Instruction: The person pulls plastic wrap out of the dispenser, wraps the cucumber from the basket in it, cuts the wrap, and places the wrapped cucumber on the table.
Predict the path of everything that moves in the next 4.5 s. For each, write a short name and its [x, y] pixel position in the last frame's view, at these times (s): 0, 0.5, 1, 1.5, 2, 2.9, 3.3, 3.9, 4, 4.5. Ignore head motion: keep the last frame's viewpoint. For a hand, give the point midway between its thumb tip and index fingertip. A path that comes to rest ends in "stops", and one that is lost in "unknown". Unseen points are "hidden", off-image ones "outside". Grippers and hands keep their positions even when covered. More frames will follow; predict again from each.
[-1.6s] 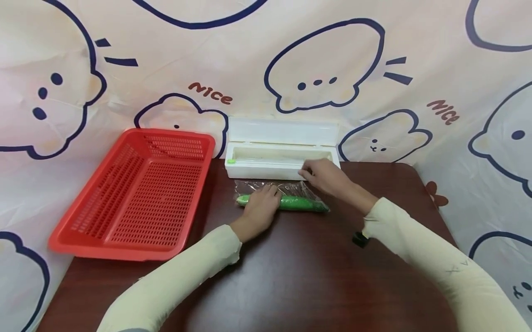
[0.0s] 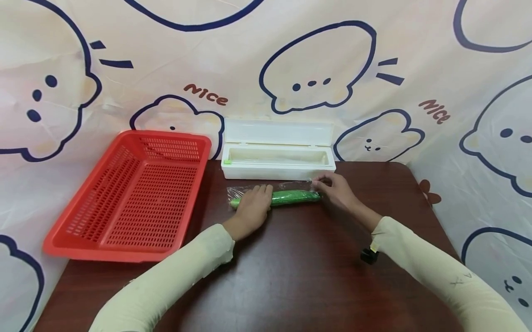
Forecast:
left hand: [262, 201] [263, 201] [259, 187] [251, 186] [251, 188] [254, 196] stops
right hand: [308, 183] [308, 189] [294, 186] [295, 191] [295, 198] [299, 197] [301, 195] [305, 203] [304, 205] [295, 192]

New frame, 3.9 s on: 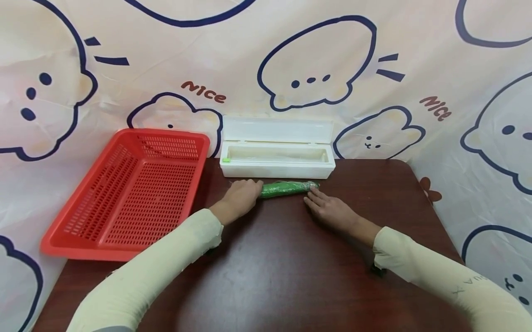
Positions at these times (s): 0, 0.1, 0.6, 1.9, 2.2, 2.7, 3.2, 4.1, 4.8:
left hand: [250, 193] [250, 192] [252, 191] [251, 182] [252, 178] [248, 183] [247, 187] [249, 187] [247, 177]
right hand: [304, 202] [303, 204] [294, 190] [283, 186] [293, 203] [301, 188] [306, 179] [299, 182] [297, 192]

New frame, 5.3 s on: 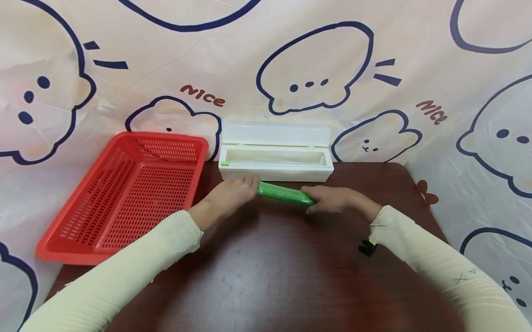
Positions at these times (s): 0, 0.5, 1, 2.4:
green cucumber: [280, 194] [290, 200] [287, 196] hidden
left hand: [248, 183] [257, 187] [268, 188] unknown
right hand: [299, 207] [311, 214] [301, 206] unknown

